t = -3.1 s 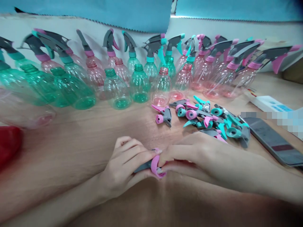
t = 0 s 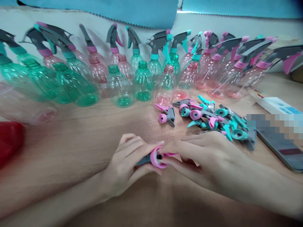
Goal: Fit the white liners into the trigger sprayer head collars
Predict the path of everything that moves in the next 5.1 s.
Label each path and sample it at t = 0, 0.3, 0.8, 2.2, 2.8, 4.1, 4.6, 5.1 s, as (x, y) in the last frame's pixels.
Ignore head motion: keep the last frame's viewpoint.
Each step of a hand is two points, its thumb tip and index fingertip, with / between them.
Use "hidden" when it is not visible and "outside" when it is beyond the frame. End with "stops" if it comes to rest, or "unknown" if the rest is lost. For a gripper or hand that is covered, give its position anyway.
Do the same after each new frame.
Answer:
pink and grey trigger sprayer head: (155, 157) (157, 164) (157, 161) (162, 170) (162, 169) (86, 136) (85, 129) (84, 126)
pink and grey trigger sprayer head: (167, 115) (167, 115) (167, 115) (167, 115) (167, 115) (163, 119) (156, 126) (97, 175)
white ring liner: (158, 158) (159, 164) hidden (163, 170) (164, 169) (82, 137) (84, 135) (84, 132)
white ring liner: (162, 118) (162, 118) (162, 118) (162, 118) (162, 118) (159, 122) (152, 129) (94, 178)
left hand: (160, 170)/(162, 146) (160, 171)/(168, 150) (163, 176)/(164, 149) (166, 183)/(164, 166) (167, 183)/(170, 156) (87, 142)/(79, 135) (89, 143)/(80, 132) (84, 187)/(85, 169)
right hand: (170, 160)/(166, 163) (170, 167)/(166, 175) unknown

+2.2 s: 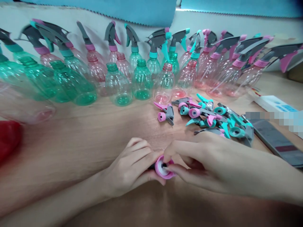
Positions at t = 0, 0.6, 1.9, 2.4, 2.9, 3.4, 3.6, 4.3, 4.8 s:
pink and grey trigger sprayer head: (161, 167) (161, 166) (86, 135) (85, 128) (83, 125) stops
pink and grey trigger sprayer head: (166, 114) (166, 114) (162, 117) (153, 125) (90, 176) outside (140, 214) (135, 180) (135, 177)
white ring liner: (162, 167) (163, 166) (82, 136) (84, 134) (83, 131) stops
white ring liner: (161, 117) (161, 117) (158, 121) (151, 128) (94, 174) (123, 224) (140, 204) (139, 179) (137, 178)
left hand: (165, 180)/(163, 163) (166, 179)/(168, 153) (86, 141)/(78, 134) (88, 142)/(79, 130) (84, 184)/(84, 166) (118, 221)/(148, 167) (135, 224)/(154, 176) (149, 208)/(147, 171) (151, 203)/(147, 170)
right hand: (177, 169)/(184, 175) (181, 171)/(175, 180) (165, 124)/(162, 111) (153, 132)/(153, 124) (111, 179)/(107, 163) (144, 217)/(124, 205) (155, 201)/(132, 187) (156, 201)/(133, 197) (158, 217)/(133, 178)

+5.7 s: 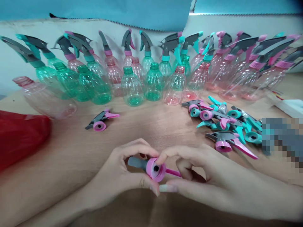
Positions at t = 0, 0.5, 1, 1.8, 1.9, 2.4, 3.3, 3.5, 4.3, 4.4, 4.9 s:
pink and grey trigger sprayer head: (153, 168) (154, 168) (155, 171) (153, 163) (153, 164) (152, 163) stops
white ring liner: (156, 169) (157, 172) (164, 177) (160, 166) (160, 167) (160, 165) (158, 161) (157, 164) stops
left hand: (163, 192)/(162, 165) (164, 195)/(162, 169) (169, 199)/(166, 176) (165, 187)/(163, 161) (165, 188)/(162, 162) (164, 186)/(162, 159) (162, 181)/(162, 155) (163, 183)/(164, 158) (162, 181)/(162, 156) (162, 180)/(163, 156) (164, 183)/(163, 157)
right hand: (168, 192)/(157, 183) (168, 181)/(159, 173) (170, 176)/(165, 177) (174, 166)/(182, 182) (174, 168)/(176, 181) (169, 169)/(165, 181) (176, 169)/(156, 177) (170, 170)/(155, 176) (170, 166)/(157, 166) (171, 166)/(156, 163) (169, 167)/(155, 169)

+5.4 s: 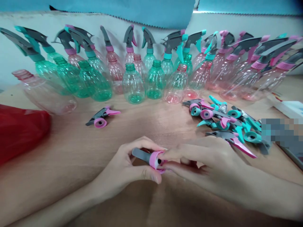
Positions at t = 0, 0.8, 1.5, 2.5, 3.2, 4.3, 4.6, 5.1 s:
pink and grey trigger sprayer head: (153, 160) (156, 162) (155, 159) (153, 159) (145, 166) (102, 133) (102, 131) (104, 128)
pink and grey trigger sprayer head: (195, 103) (195, 103) (195, 103) (195, 103) (195, 103) (195, 103) (195, 103) (201, 101)
white ring liner: (158, 162) (160, 167) (157, 163) (157, 158) (151, 159) hidden hidden (102, 135)
left hand: (165, 181)/(165, 156) (168, 184)/(165, 159) (166, 182)/(162, 156) (165, 180)/(163, 154) (152, 171)/(153, 160) (111, 144)/(108, 134) (105, 140)/(107, 136) (147, 140)/(151, 136)
right hand: (169, 164)/(160, 166) (171, 167)/(162, 172) (170, 167)/(160, 164) (172, 168)/(157, 166) (159, 172)/(153, 170) (171, 167)/(176, 171) (186, 141)/(181, 140) (199, 111)/(196, 105)

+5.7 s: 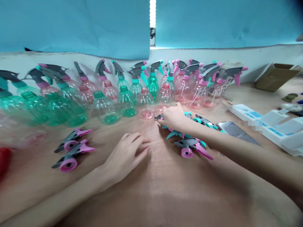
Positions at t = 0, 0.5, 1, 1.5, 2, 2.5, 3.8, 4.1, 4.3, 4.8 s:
pink and grey trigger sprayer head: (161, 117) (146, 136) (125, 173) (127, 177) (128, 178) (128, 180) (127, 175) (129, 174) (129, 173) (129, 171)
white ring liner: hidden (148, 135) (123, 175) (123, 178) (123, 179) (123, 180) (124, 176) hidden hidden hidden
left hand: (149, 147)/(150, 146) (145, 149)/(141, 129) (127, 176)/(129, 164) (125, 179)/(129, 166) (122, 181)/(128, 176) (123, 178)/(126, 181) (125, 177)/(133, 163) (125, 178)/(134, 160) (126, 179)/(134, 161) (127, 177)/(131, 159)
right hand: (160, 119)/(161, 113) (149, 137)/(146, 127) (127, 172)/(124, 165) (129, 175)/(124, 163) (130, 180)/(121, 173) (133, 181)/(121, 181) (128, 173)/(129, 182) unknown

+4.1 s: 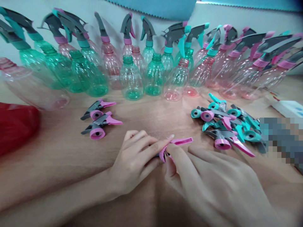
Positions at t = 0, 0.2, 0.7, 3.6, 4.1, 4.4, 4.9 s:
left hand: (165, 155)/(173, 138) (166, 156)/(173, 139) (167, 154)/(169, 136) (163, 153)/(168, 134) (162, 155)/(170, 138) (163, 154)/(168, 138) (164, 155)/(167, 146)

